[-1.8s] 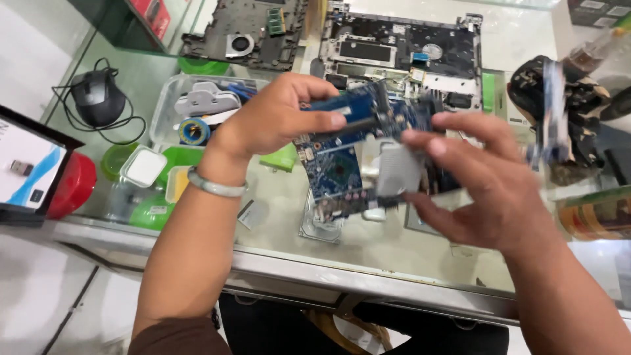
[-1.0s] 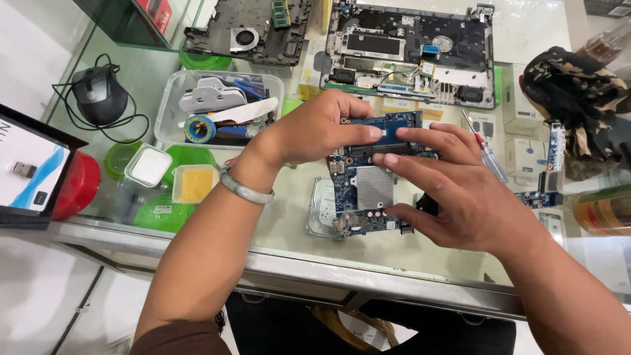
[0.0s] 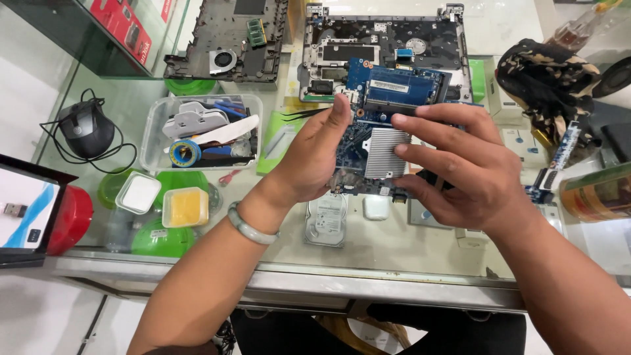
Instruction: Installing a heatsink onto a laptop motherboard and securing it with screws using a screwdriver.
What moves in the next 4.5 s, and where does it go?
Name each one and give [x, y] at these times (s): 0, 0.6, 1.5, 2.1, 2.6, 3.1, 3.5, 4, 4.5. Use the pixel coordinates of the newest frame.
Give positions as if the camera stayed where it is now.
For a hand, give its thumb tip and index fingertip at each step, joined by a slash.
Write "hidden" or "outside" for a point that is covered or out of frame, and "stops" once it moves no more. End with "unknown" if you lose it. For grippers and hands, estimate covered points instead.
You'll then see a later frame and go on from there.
blue laptop motherboard: [434, 99] [437, 97] [442, 97] [446, 96] [447, 93] [452, 91] stops
silver finned heatsink: [385, 154] [379, 152] [380, 153] [379, 149] [378, 143] [367, 133] stops
left hand: [340, 97]/[355, 134] [348, 105]/[381, 116] [360, 145]/[386, 110] [362, 137]/[386, 94] [364, 130]/[388, 96] [338, 124]/[323, 80] [345, 124]/[359, 78] stops
right hand: [392, 181]/[399, 150] [387, 178]/[392, 153] [391, 179]/[394, 153] [388, 174]/[390, 149] [419, 153]/[426, 134] [381, 173]/[402, 130] [371, 177]/[392, 128] stops

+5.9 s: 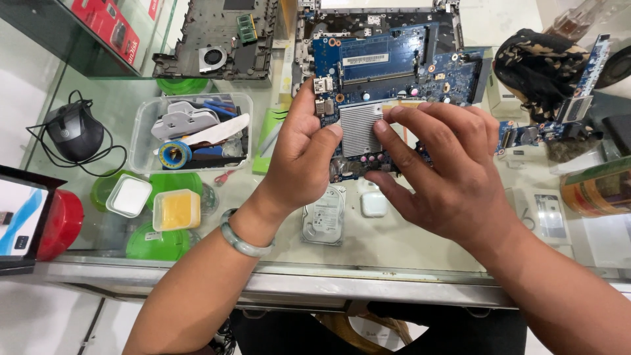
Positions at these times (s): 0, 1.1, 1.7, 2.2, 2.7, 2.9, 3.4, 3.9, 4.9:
blue laptop motherboard: [444, 84] [448, 86] [449, 87] [447, 87] [448, 88] [447, 90] [441, 91] [451, 96] [478, 103]
silver finned heatsink: [361, 129] [360, 129] [361, 129] [359, 129] [360, 130] [360, 131] [357, 124] [363, 132] [390, 131]
left hand: [339, 121]/[348, 70] [336, 123]/[345, 70] [340, 127]/[351, 74] [338, 127]/[351, 75] [338, 124]/[347, 72] [338, 123]/[346, 74] [360, 127]/[357, 82] [362, 135]/[348, 79] [390, 145]/[387, 113]
right hand: [363, 175]/[378, 128] [363, 170]/[356, 156] [363, 173]/[357, 155] [362, 175]/[357, 158] [362, 175]/[359, 158] [363, 180]/[360, 156] [360, 174]/[361, 159] [410, 141]/[416, 140] [395, 143]/[406, 127]

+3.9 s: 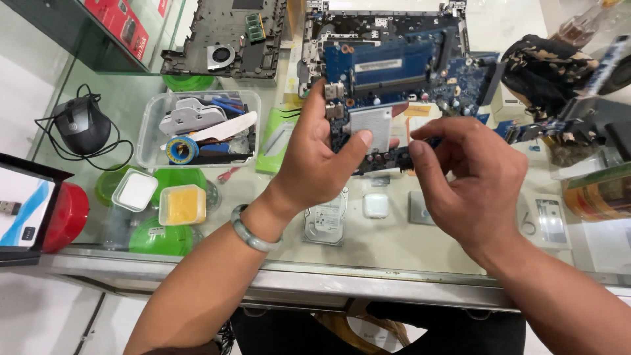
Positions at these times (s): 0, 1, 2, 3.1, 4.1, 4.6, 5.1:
blue laptop motherboard: [458, 94] [485, 102] [437, 59] [458, 79] [444, 81] [448, 80] [450, 80]
silver finned heatsink: [371, 128] [396, 128] [348, 92] [359, 106] stops
left hand: [370, 131]/[357, 75] [397, 141]/[394, 110] [350, 96]/[351, 84] [361, 107]/[364, 93] [360, 97]/[360, 90] stops
right hand: [416, 138]/[422, 137] [401, 140]/[412, 125] [402, 163]/[401, 168] [429, 134]/[425, 94] [417, 128]/[411, 95] [420, 130]/[414, 94] [422, 132]/[418, 94]

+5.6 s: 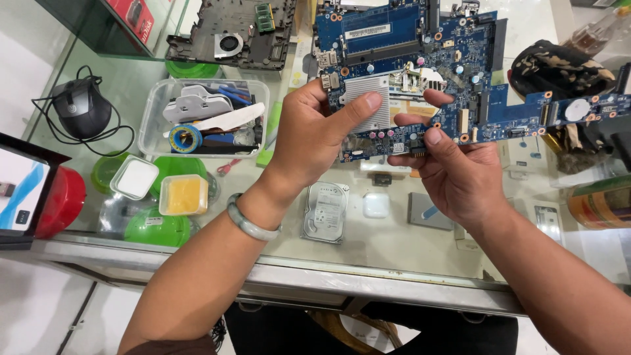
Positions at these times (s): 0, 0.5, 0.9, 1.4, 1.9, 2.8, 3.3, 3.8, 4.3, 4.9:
blue laptop motherboard: [467, 83] [471, 85] [476, 90] [482, 94] [482, 94] [482, 94] [482, 94] [485, 95] stops
silver finned heatsink: [368, 104] [369, 105] [378, 114] [386, 120] stops
left hand: [376, 98]/[369, 95] [378, 102]/[374, 92] [386, 112]/[376, 103] [393, 121]/[380, 118] [394, 122]/[383, 118] [394, 121]/[385, 114] stops
right hand: [431, 134]/[429, 95] [429, 133]/[407, 105] [417, 143]/[399, 132] [411, 143]/[406, 143] [406, 143]/[406, 145] [402, 146]/[408, 147] [403, 144]/[410, 143] stops

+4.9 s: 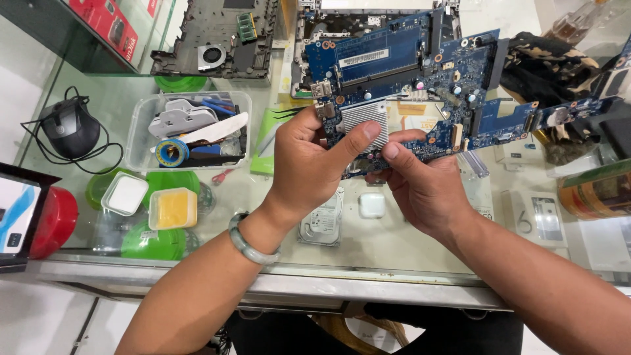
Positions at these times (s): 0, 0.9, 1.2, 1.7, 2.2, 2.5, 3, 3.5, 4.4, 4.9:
blue laptop motherboard: [463, 94] [467, 84] [466, 84] [374, 95] [320, 197] [361, 192] [373, 182] [365, 186] [377, 172] [377, 172]
silver finned heatsink: [364, 126] [371, 122] [370, 123] [276, 128] [242, 205] [281, 197] [304, 182] [315, 174] [325, 173] [332, 172]
red and clear handled screwdriver: [471, 160] [471, 160] [471, 160] [471, 160] [471, 160] [455, 133] [474, 104] [366, 185] [357, 178] [370, 170]
left hand: [372, 127]/[365, 117] [385, 124]/[379, 120] [382, 125]/[380, 117] [279, 126]/[280, 107] [248, 202]/[249, 196] [288, 191]/[285, 192] [306, 181]/[289, 171] [330, 177]/[295, 154] [332, 176]/[310, 161] [323, 184]/[326, 149]
right hand: [389, 148]/[389, 147] [385, 138]/[390, 133] [387, 139]/[394, 133] [404, 284]/[375, 256] [492, 97]/[489, 94] [455, 145]/[469, 120] [472, 116]/[473, 108] [363, 180]/[345, 178] [359, 175]/[341, 172] [357, 180]/[353, 157]

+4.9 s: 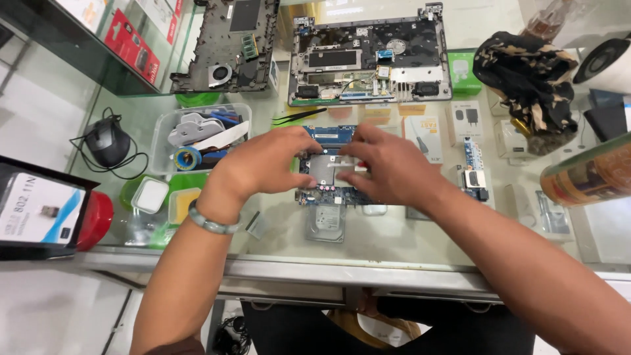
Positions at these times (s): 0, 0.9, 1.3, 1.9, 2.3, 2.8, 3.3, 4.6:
red and clear handled screwdriver: [355, 166] [360, 179] [360, 180] [373, 167] [377, 163] [383, 156] [383, 157] [361, 283]
clear plastic tub of tools: [202, 138] [202, 138] [202, 138] [202, 138] [212, 138] [193, 105] [157, 99] [458, 77]
left hand: [314, 180]/[317, 149] [311, 185]/[310, 161] [317, 192]/[312, 161] [214, 108]/[210, 98] [158, 128]/[162, 144] [132, 113]/[152, 117] [91, 134]/[111, 127] [400, 65]/[407, 73]
right hand: [343, 176]/[340, 155] [341, 187]/[335, 160] [337, 186]/[333, 158] [351, 153]/[348, 141] [357, 147]/[353, 138] [366, 141]/[359, 134] [366, 141]/[360, 135] [340, 266]/[334, 265]

